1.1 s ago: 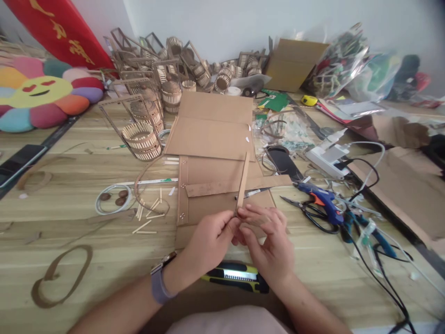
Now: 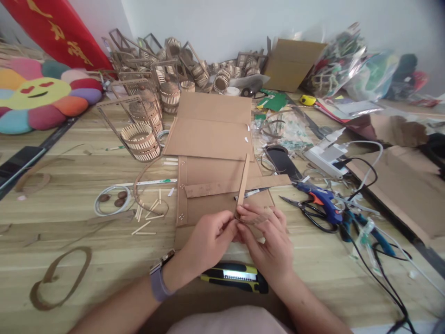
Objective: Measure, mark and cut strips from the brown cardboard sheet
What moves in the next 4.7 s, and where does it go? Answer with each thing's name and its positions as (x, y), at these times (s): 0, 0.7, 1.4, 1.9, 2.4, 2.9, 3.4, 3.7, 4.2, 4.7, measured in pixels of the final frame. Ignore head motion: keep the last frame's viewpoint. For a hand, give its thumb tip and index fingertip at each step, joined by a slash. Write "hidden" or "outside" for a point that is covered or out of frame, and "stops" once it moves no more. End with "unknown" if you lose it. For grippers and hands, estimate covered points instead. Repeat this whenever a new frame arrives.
left hand: (242, 220)/(237, 237) (240, 224)/(236, 237) (236, 229)/(237, 243) (243, 219)/(246, 229) (238, 219)/(238, 235) (239, 219)/(239, 231) (239, 221)/(238, 239) (243, 220)/(243, 231) (242, 224)/(241, 245) (242, 221)/(240, 236)
right hand: (243, 220)/(241, 221) (245, 224)/(240, 228) (254, 219)/(251, 223) (244, 223)/(238, 220) (243, 222)/(237, 219) (245, 222)/(239, 220) (252, 220)/(243, 217) (249, 223)/(241, 219) (251, 220)/(246, 219) (244, 223)/(240, 220)

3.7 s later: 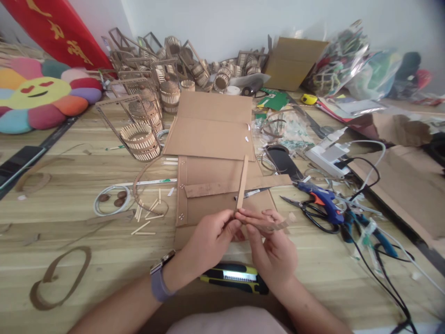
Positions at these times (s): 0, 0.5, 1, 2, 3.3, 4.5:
left hand: (243, 221)/(242, 232) (242, 224)/(241, 246) (242, 221)/(240, 237) (241, 222)/(242, 235) (239, 219)/(241, 234) (238, 223)/(235, 243)

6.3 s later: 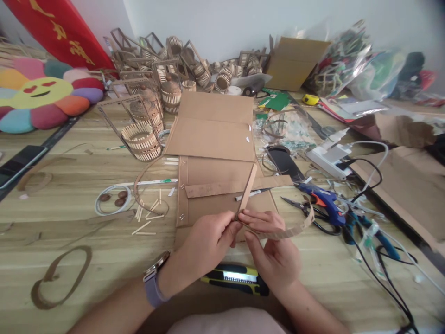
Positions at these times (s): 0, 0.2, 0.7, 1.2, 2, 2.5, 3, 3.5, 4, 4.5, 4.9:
left hand: (241, 223)/(234, 241) (238, 224)/(230, 242) (242, 225)/(232, 240) (241, 229)/(234, 248) (239, 228)/(232, 249) (240, 223)/(232, 240) (240, 228)/(229, 245) (236, 223)/(234, 243) (236, 229)/(238, 249) (238, 224)/(237, 240) (235, 227)/(234, 247)
right hand: (245, 229)/(246, 229) (247, 224)/(245, 227) (252, 225)/(248, 224) (251, 226)/(245, 223) (251, 225)/(247, 222) (245, 227)/(242, 224) (256, 221)/(250, 220) (244, 228)/(241, 234) (253, 222)/(247, 218) (255, 218)/(252, 218) (247, 228)/(241, 221)

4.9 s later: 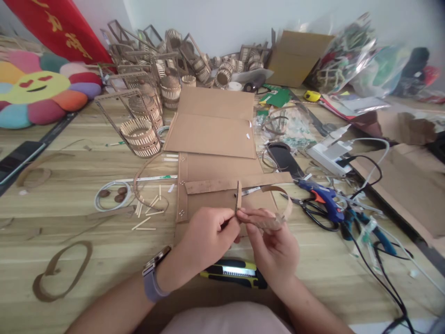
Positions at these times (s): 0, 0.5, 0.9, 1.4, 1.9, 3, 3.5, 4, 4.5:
narrow brown cardboard strip with peeling paper layer: (238, 211) (240, 214) (241, 213) (238, 212) (239, 214) (230, 195) (231, 200) (243, 196) (246, 204)
left hand: (234, 222)/(233, 242) (234, 225)/(225, 246) (238, 223)/(229, 238) (229, 225)/(221, 239) (231, 226)/(222, 241) (226, 205)/(221, 228) (230, 211)/(225, 229) (240, 210)/(234, 224) (239, 210)/(233, 224)
right hand: (246, 223)/(241, 216) (255, 218)/(249, 214) (258, 217)/(254, 218) (248, 228)/(241, 224) (255, 220)/(250, 217) unknown

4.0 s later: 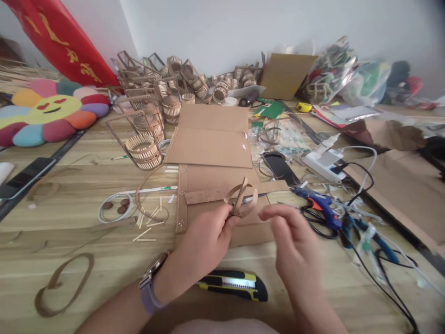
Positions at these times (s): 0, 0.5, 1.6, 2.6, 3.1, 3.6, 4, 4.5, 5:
narrow brown cardboard strip with peeling paper layer: (237, 205) (240, 212) (243, 217) (242, 218) (240, 217) (238, 221) (237, 221) (234, 226) (241, 203)
left hand: (235, 218)/(229, 232) (234, 219)/(228, 232) (238, 223)/(232, 239) (239, 224)/(230, 238) (236, 224)/(227, 236) (231, 228)/(219, 241) (232, 229)/(219, 242) (224, 231)/(213, 241) (227, 209)/(229, 213)
right hand: (267, 217)/(258, 215) (248, 223)/(248, 219) (251, 223)/(247, 220) (255, 224)/(247, 218) (248, 227)/(241, 222) (242, 231)/(238, 228) (244, 229)/(239, 229) (242, 228)/(238, 216) (243, 218)/(240, 225)

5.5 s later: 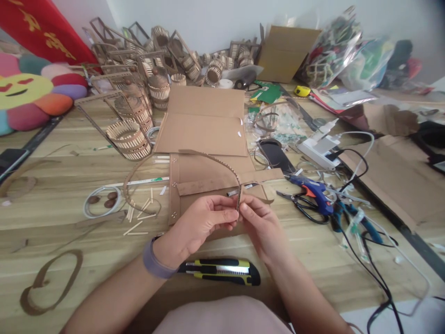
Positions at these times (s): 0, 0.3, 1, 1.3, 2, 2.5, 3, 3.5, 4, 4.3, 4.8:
narrow brown cardboard strip with peeling paper layer: (240, 189) (231, 190) (225, 192) (225, 191) (226, 192) (228, 193) (229, 193) (231, 191) (238, 192) stops
left hand: (246, 217)/(241, 211) (241, 213)/(237, 210) (238, 207)/(231, 207) (237, 208)/(231, 207) (237, 209)/(231, 207) (234, 210)/(230, 209) (231, 212)/(230, 210) (232, 210)/(235, 213) (232, 212)/(231, 222) (225, 213)/(224, 225) (225, 209)/(225, 218)
right hand: (241, 205)/(234, 202) (241, 207)/(239, 207) (240, 213)/(236, 216) (240, 213)/(236, 216) (241, 213)/(236, 217) (238, 214)/(235, 220) (236, 215)/(237, 224) (237, 214)/(237, 224) (238, 211)/(238, 219) (236, 212)/(236, 221) (237, 211)/(232, 208)

